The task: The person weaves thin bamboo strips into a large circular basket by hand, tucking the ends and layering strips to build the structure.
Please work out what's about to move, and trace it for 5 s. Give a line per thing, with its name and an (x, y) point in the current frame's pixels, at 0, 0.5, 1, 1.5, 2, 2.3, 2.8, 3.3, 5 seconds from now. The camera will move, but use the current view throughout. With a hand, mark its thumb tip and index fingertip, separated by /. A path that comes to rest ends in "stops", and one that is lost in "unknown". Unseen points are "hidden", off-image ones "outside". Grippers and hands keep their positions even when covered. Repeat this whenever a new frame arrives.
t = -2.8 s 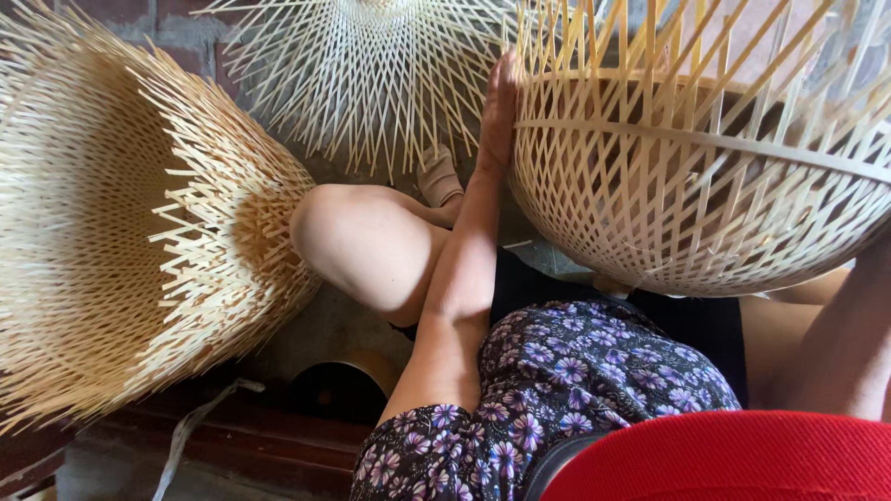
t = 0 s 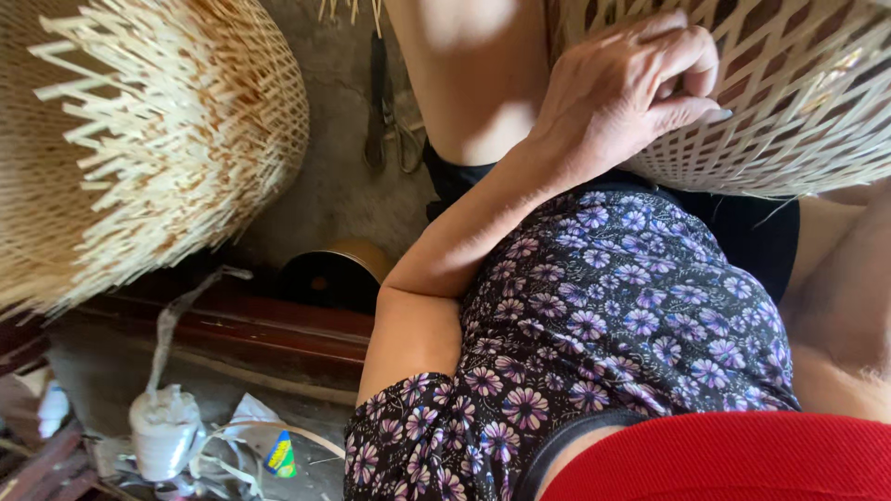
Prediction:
large bowl-shaped bamboo basket with a rim band: (752, 70) (724, 72) (784, 62) (793, 47) (824, 53) (833, 64) outside outside (856, 90)
left hand: (717, 104)/(691, 79) (682, 102)/(691, 79) (703, 131)/(718, 78) (730, 125)/(706, 103) (777, 130)/(745, 123) (849, 36)/outside outside outside outside

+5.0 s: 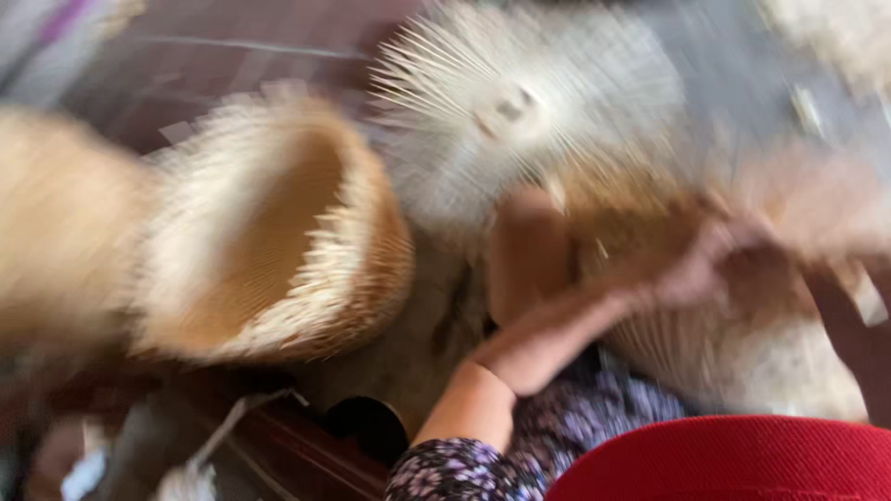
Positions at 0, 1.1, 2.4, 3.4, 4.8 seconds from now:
large bowl-shaped bamboo basket with a rim band: (717, 292) (780, 297) (777, 289) (776, 279) (762, 267)
left hand: (766, 235)/(787, 220) (796, 257)/(792, 247) (775, 244)/(788, 210) (773, 233)/(778, 187) (756, 228)/(751, 154)
right hand: (788, 179)/(810, 161) (796, 257)/(817, 241) (800, 256)/(830, 254) (790, 247)/(816, 246) (759, 248)/(779, 239)

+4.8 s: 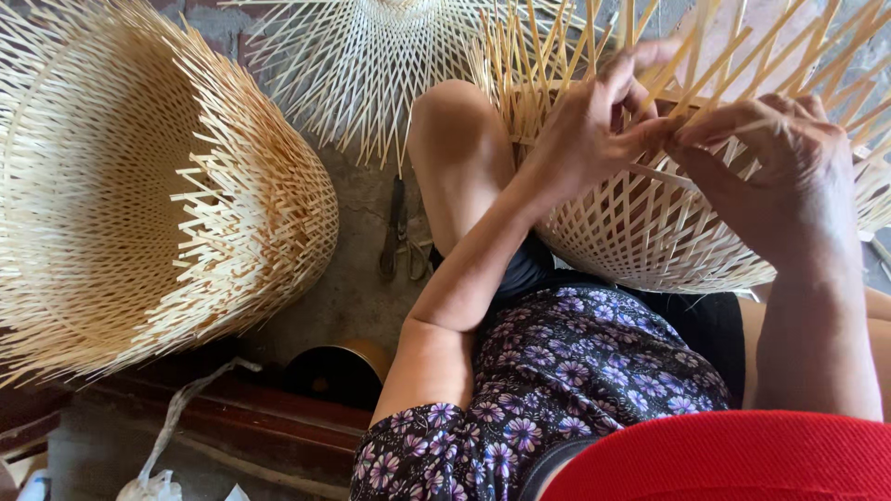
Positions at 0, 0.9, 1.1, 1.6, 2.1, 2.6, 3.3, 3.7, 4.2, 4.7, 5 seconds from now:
large bowl-shaped bamboo basket with a rim band: (682, 174) (674, 172) (679, 172) (682, 178) (686, 174) (688, 177) (704, 185) (692, 193) (696, 186) (656, 175) (653, 169)
left hand: (672, 132)/(661, 44) (662, 126)/(643, 59) (662, 142)/(662, 77) (645, 143)/(646, 117) (629, 149)/(619, 136) (630, 138)/(630, 108) (597, 185)/(582, 85) (609, 159)/(589, 64) (615, 155)/(588, 65) (469, 80)/(437, 59) (436, 90)/(440, 81)
right hand: (678, 155)/(697, 142) (689, 140)/(707, 136) (691, 139)/(710, 132) (648, 126)/(668, 121) (644, 135)/(658, 113) (643, 146)/(667, 140) (846, 236)/outside (874, 204)/outside (860, 192)/outside (850, 175)/(823, 154) (842, 178)/(813, 146)

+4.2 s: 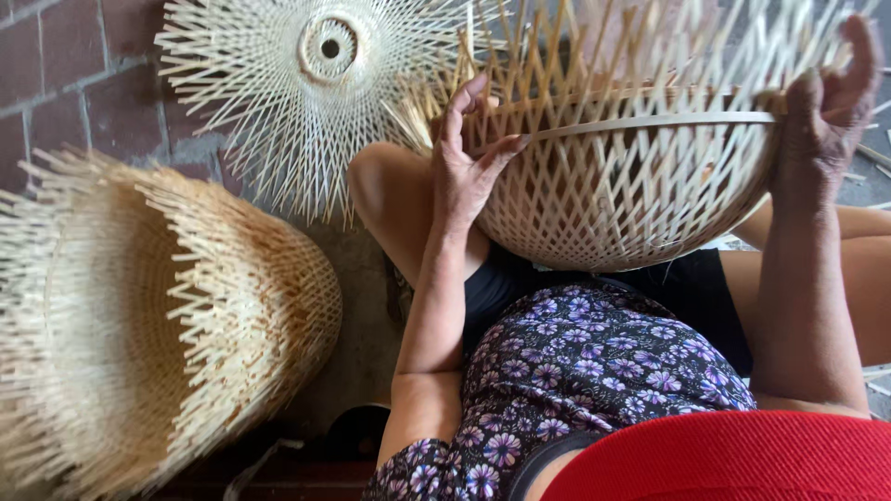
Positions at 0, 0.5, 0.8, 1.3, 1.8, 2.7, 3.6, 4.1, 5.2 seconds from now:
large bowl-shaped bamboo basket with a rim band: (626, 146) (597, 144) (595, 138) (632, 144) (622, 179) (619, 174) (619, 178) (617, 186) (624, 177)
left hand: (528, 148)/(476, 77) (390, 121)/(364, 110) (377, 135)/(384, 123) (415, 105)/(428, 94) (417, 124)/(417, 110) (602, 159)/(589, 113) (637, 167)/(617, 158) (635, 177)/(624, 171) (633, 165)/(615, 159)
right hand: (797, 97)/(850, 45) (795, 79)/(765, 66) (780, 88)/(746, 63) (832, 96)/(800, 67) (831, 108)/(806, 77) (843, 115)/(830, 109) (666, 150)/(689, 125) (687, 158)/(702, 147) (627, 161)/(606, 127)

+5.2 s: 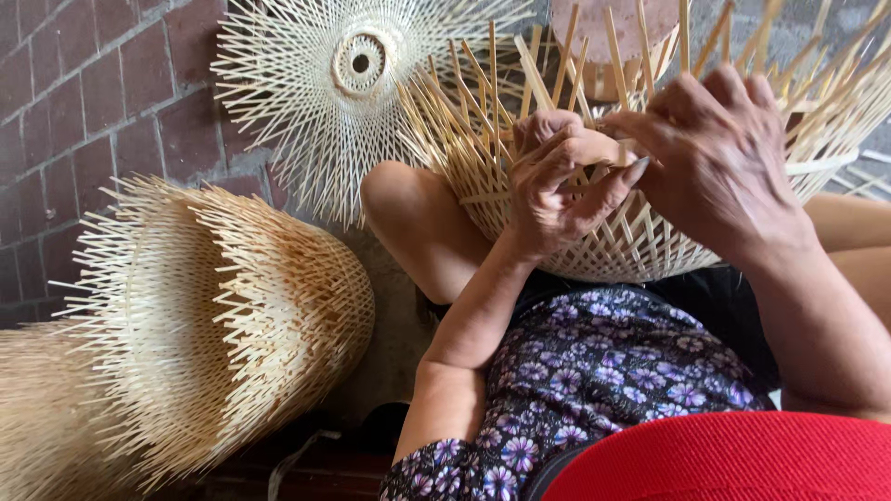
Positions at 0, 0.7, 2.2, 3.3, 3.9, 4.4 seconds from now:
large bowl-shaped bamboo basket with a rim band: (633, 174) (628, 169) (597, 168) (604, 166) (607, 155) (570, 212)
left hand: (639, 162)/(619, 158) (623, 132)/(610, 109) (547, 141)/(523, 114) (557, 168)/(543, 150) (559, 157)/(544, 139) (512, 220)/(507, 192)
right hand: (641, 155)/(615, 122) (661, 156)/(664, 140) (587, 155)/(584, 119) (569, 138)/(568, 123) (573, 160)/(572, 118) (569, 159)/(549, 147)

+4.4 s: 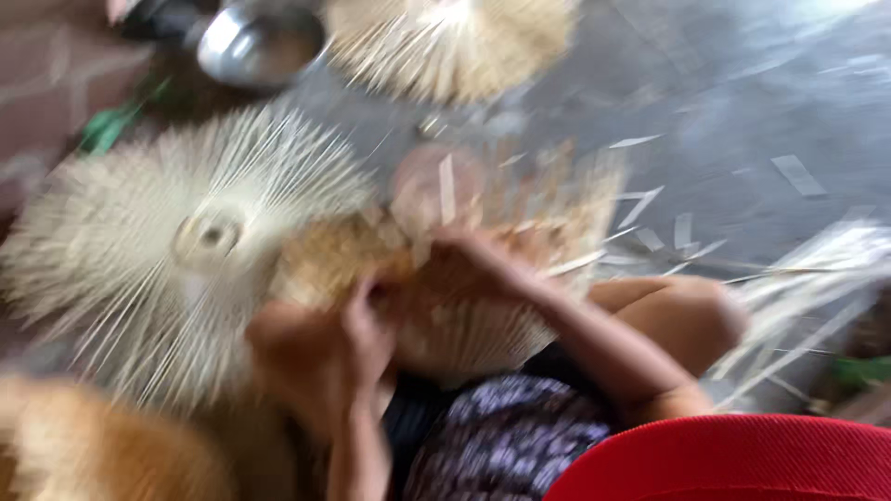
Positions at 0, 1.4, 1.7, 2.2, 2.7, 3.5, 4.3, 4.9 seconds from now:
large bowl-shaped bamboo basket with a rim band: (452, 285) (469, 235) (464, 228) (468, 226) (457, 235) (465, 228) (467, 228) (467, 237)
left hand: (402, 299)/(394, 274) (408, 222)/(373, 191) (387, 217)/(358, 191) (423, 234)/(414, 229) (404, 219)/(375, 182) (401, 252)/(384, 249) (406, 226)/(399, 216) (388, 243)/(371, 225)
right hand: (444, 241)/(426, 232) (422, 217)/(430, 188) (428, 214)/(437, 198) (429, 213)/(429, 207) (429, 225)/(434, 221) (410, 234)/(423, 221) (407, 223)/(404, 217) (556, 251)/(563, 208)

